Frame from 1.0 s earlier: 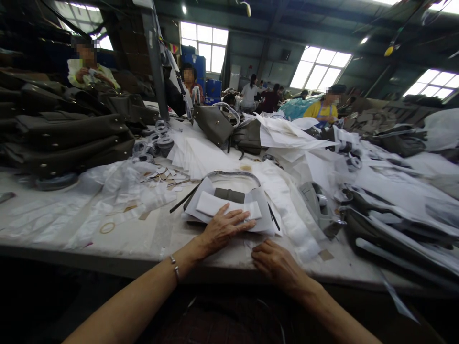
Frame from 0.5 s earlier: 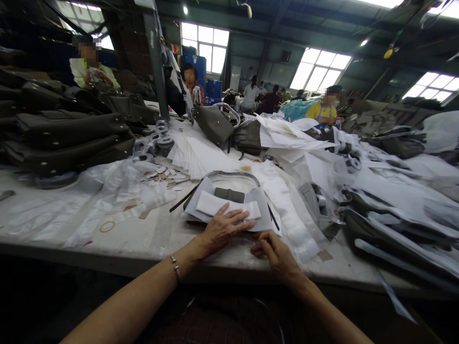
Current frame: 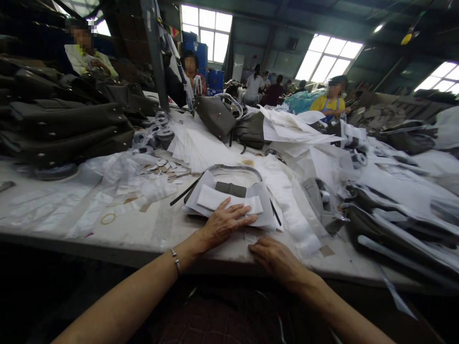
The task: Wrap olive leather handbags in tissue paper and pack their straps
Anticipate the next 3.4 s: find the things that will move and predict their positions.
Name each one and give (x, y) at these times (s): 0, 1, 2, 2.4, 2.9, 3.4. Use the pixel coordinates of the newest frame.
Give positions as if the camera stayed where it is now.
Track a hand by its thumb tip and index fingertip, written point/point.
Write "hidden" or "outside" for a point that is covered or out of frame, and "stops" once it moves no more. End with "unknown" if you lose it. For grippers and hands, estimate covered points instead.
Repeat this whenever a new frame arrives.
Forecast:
strip of clear tape: hidden (254, 253) (253, 215) (251, 207) stops
left hand: (237, 223)/(255, 218) (242, 221)/(257, 216) (250, 219)/(250, 219) (246, 216)/(252, 216) (251, 212)/(248, 214) (247, 211)/(249, 208)
right hand: (257, 257)/(251, 258) (268, 269)/(262, 283) (250, 202)/(246, 193) (262, 213)/(250, 206) (255, 209)/(254, 212) (252, 207)/(255, 211)

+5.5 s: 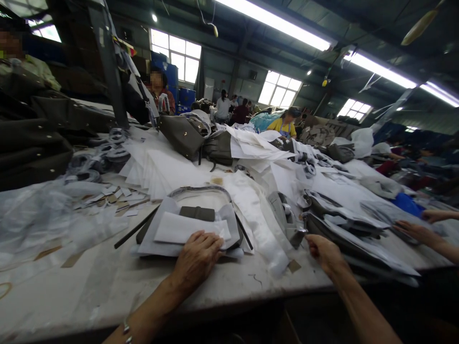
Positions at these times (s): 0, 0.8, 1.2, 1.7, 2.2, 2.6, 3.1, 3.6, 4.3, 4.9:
olive handbag wrapped in tissue paper: (194, 224) (193, 226) (192, 226) (194, 225) (193, 225) (191, 229) (190, 229) (194, 230) (205, 231) (204, 234)
strip of clear tape: (304, 235) (215, 231) (211, 227) (219, 219) hidden hidden hidden hidden hidden hidden
left hand: (218, 250)/(224, 244) (222, 256)/(223, 245) (222, 255)/(223, 241) (222, 256)/(223, 246) (223, 258)/(222, 245) (213, 258)/(215, 252) (169, 252)/(172, 241) (174, 258)/(174, 242) (190, 218)/(192, 217) (177, 259)/(189, 250)
right hand: (307, 236)/(311, 243) (225, 231)/(221, 232) (214, 231)/(218, 232) (221, 208)/(220, 208) (220, 228)/(216, 221) (205, 238)/(203, 227) (186, 258)/(186, 230) (195, 255)/(187, 238) (192, 257)/(184, 242) (193, 257)/(189, 239)

